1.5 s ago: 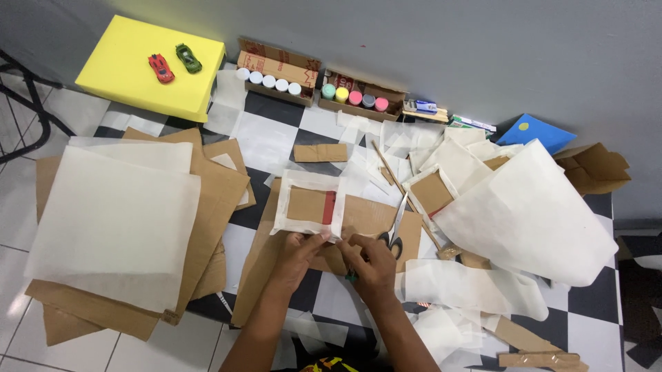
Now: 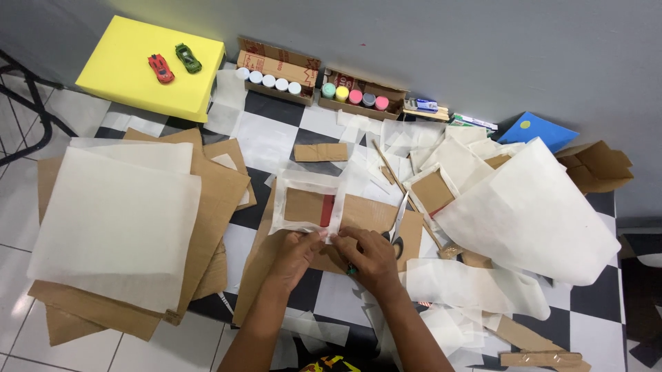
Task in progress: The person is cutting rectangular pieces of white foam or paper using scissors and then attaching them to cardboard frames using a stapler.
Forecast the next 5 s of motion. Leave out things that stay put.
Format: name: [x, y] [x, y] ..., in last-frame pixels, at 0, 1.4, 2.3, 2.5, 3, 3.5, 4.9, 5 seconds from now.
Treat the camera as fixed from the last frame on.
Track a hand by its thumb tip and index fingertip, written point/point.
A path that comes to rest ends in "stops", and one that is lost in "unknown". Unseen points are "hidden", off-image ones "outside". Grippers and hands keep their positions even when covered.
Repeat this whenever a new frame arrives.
white-wrapped cardboard frame with red stripe: [308, 207] [307, 207] [303, 206] [302, 206] [305, 207] [305, 207] [331, 212] [330, 213]
small green stapler: [352, 269] [353, 258] [349, 263] [347, 263] [348, 265] [350, 252] [379, 248] [379, 249]
left hand: [332, 230]/[328, 227] [324, 223]/[327, 217] [324, 230]/[320, 232] [323, 233]/[320, 228] [323, 233]/[321, 228] [332, 236]/[328, 222] [343, 250]/[351, 245] [342, 248]/[349, 249]
right hand: [341, 239]/[332, 238] [339, 238]/[340, 231] [341, 239]/[333, 235] [337, 239]/[332, 238] [331, 239]/[333, 239] [338, 240]/[335, 231] [358, 249]/[360, 250] [356, 251]/[359, 255]

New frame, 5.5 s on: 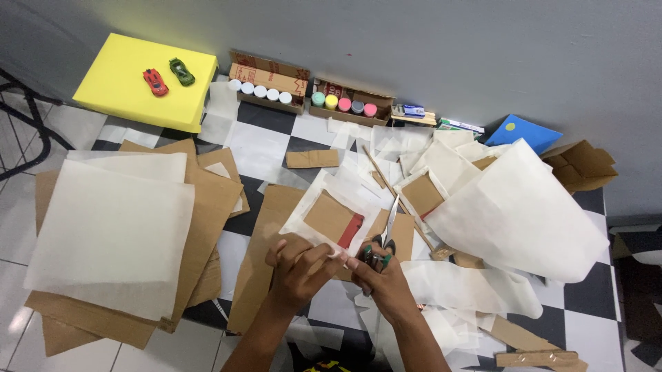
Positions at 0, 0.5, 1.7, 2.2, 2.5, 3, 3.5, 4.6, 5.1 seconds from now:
white-wrapped cardboard frame with red stripe: [331, 218] [348, 208] [305, 221] [308, 227] [312, 225] [313, 226] [319, 215] [331, 214] [339, 201]
small green stapler: [374, 258] [378, 255] [355, 253] [353, 252] [356, 251] [355, 252] [357, 242] [355, 235] [367, 229]
left hand: [336, 257]/[342, 256] [341, 253]/[341, 251] [336, 251]/[329, 233] [340, 253]/[337, 239] [332, 255]/[334, 243] [335, 258]/[325, 234] [351, 249]/[349, 239] [355, 238]/[349, 229] [323, 222]/[318, 221]
right hand: [349, 259]/[357, 266] [357, 249]/[361, 258] [347, 268]/[348, 226] [344, 266]/[354, 247] [350, 263]/[359, 244] [348, 264]/[355, 245] [349, 248]/[357, 237] [348, 236]/[356, 233] [360, 230]/[368, 226]

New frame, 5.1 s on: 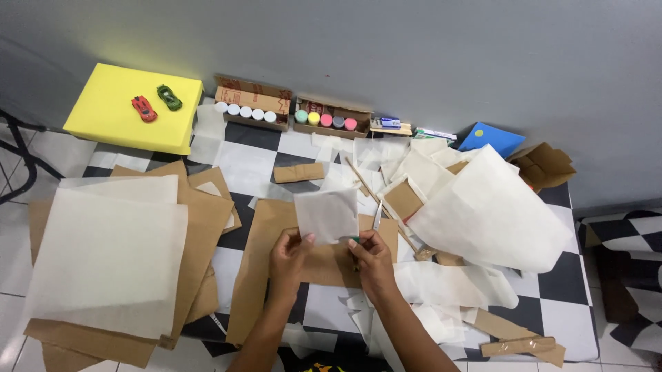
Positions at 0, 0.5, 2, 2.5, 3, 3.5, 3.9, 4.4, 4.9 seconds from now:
white-wrapped cardboard frame with red stripe: [327, 216] [331, 220] [326, 230] [337, 228] [323, 233] [320, 233] [320, 227] [311, 227] [311, 227]
small green stapler: [355, 241] [381, 245] [387, 260] [394, 250] [391, 253] [387, 255] [384, 253] [369, 271] [373, 251]
left hand: [313, 237]/[308, 236] [319, 247]/[319, 245] [323, 241]/[307, 221] [281, 244]/[314, 229] [343, 259]/[336, 241] [343, 256]/[334, 241] [343, 254]/[333, 239] [339, 250]/[324, 240] [336, 251]/[321, 237]
right hand: [347, 242]/[355, 238] [361, 240]/[366, 235] [367, 249]/[360, 247] [373, 241]/[377, 245] [370, 245]/[371, 245] [362, 251]/[367, 242] [360, 245]/[363, 244] [345, 260]/[349, 249] [348, 250]/[353, 242]

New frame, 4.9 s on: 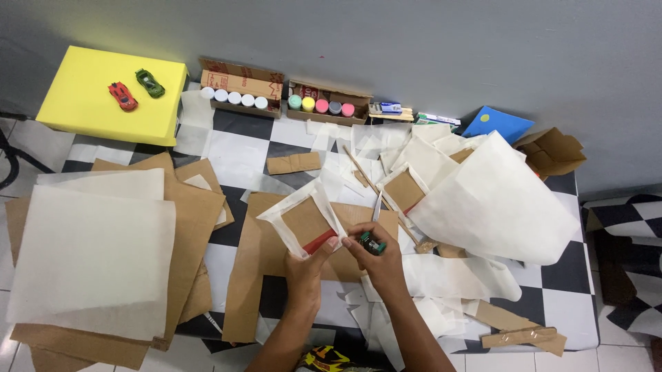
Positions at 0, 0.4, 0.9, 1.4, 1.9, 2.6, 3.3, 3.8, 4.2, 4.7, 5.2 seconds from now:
white-wrapped cardboard frame with red stripe: [305, 219] [328, 212] [316, 196] [327, 199] [334, 208] [336, 211] [333, 206] [330, 212] [331, 221] [329, 222] [325, 230]
small green stapler: [371, 243] [358, 262] [357, 245] [341, 249] [341, 250] [339, 251] [338, 243] [333, 248] [366, 255] [380, 258] [367, 253]
left hand: [333, 244]/[316, 229] [334, 245]/[331, 245] [323, 237]/[324, 239] [331, 244]/[328, 249] [332, 246]/[326, 246] [334, 247]/[327, 246] [341, 244]/[335, 242] [329, 238]/[325, 238] [313, 245]/[313, 230] [322, 239]/[325, 234] [322, 254]/[322, 248]
right hand: [345, 242]/[350, 234] [346, 242]/[354, 249] [349, 259]/[345, 233] [341, 260]/[344, 245] [339, 261]/[347, 252] [339, 261]/[343, 252] [336, 249]/[339, 249] [333, 250]/[335, 251] [348, 260]/[351, 252] [354, 254]/[359, 247] [347, 253]/[350, 254]

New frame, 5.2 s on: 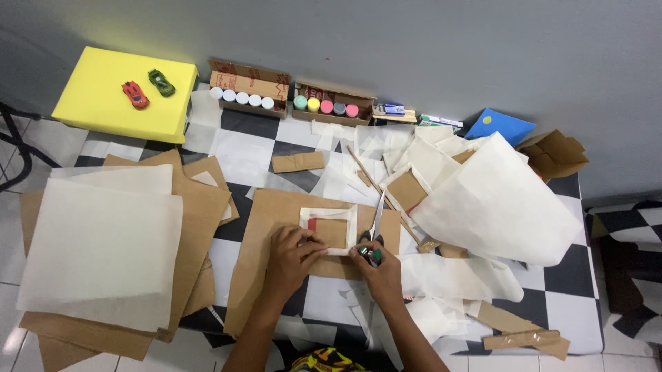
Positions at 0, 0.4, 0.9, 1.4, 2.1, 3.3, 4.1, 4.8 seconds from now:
white-wrapped cardboard frame with red stripe: [329, 230] [327, 232] [329, 231] [329, 231] [329, 231] [322, 222] [325, 216] [327, 218]
small green stapler: [370, 254] [373, 251] [374, 260] [370, 263] [374, 250] [367, 259] [379, 250] [352, 250]
left hand: [326, 253]/[326, 248] [328, 248]/[325, 246] [343, 260]/[344, 257] [348, 259]/[349, 255] [343, 255]/[338, 247] [340, 251]/[339, 242] [342, 249]/[341, 243] [343, 250]/[343, 246]
right hand: [350, 254]/[353, 255] [349, 255]/[357, 251] [357, 265]/[357, 256] [351, 267]/[350, 258] [353, 256]/[358, 249] [349, 255]/[352, 243] [354, 244]/[358, 242] [347, 260]/[354, 241]

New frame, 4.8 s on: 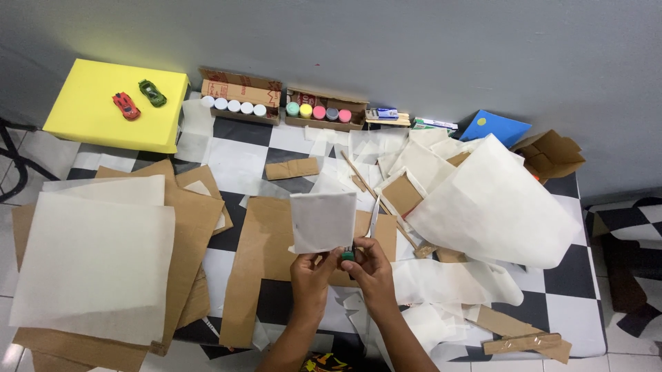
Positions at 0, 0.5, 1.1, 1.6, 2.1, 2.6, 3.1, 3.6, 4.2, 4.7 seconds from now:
white-wrapped cardboard frame with red stripe: [323, 222] [321, 224] [321, 225] [322, 229] [335, 216] [350, 226] [339, 219] [326, 214] [330, 212] [330, 210]
small green stapler: [349, 254] [350, 251] [350, 251] [349, 249] [366, 248] [364, 265] [379, 246] [376, 258] [370, 260] [378, 257]
left hand: [340, 254]/[340, 250] [339, 253]/[341, 247] [339, 253]/[341, 247] [351, 259]/[349, 245] [327, 249]/[326, 243] [338, 254]/[331, 251] [341, 258]/[309, 225] [335, 249]/[329, 240] [339, 250]/[335, 243] [338, 248]/[336, 241]
right hand: [344, 264]/[351, 244] [347, 260]/[351, 244] [346, 261]/[350, 243] [349, 257]/[353, 246] [363, 254]/[364, 239] [337, 273]/[348, 247] [362, 245]/[366, 237] [351, 254]/[355, 248] [348, 258]/[349, 248] [351, 257]/[357, 248]

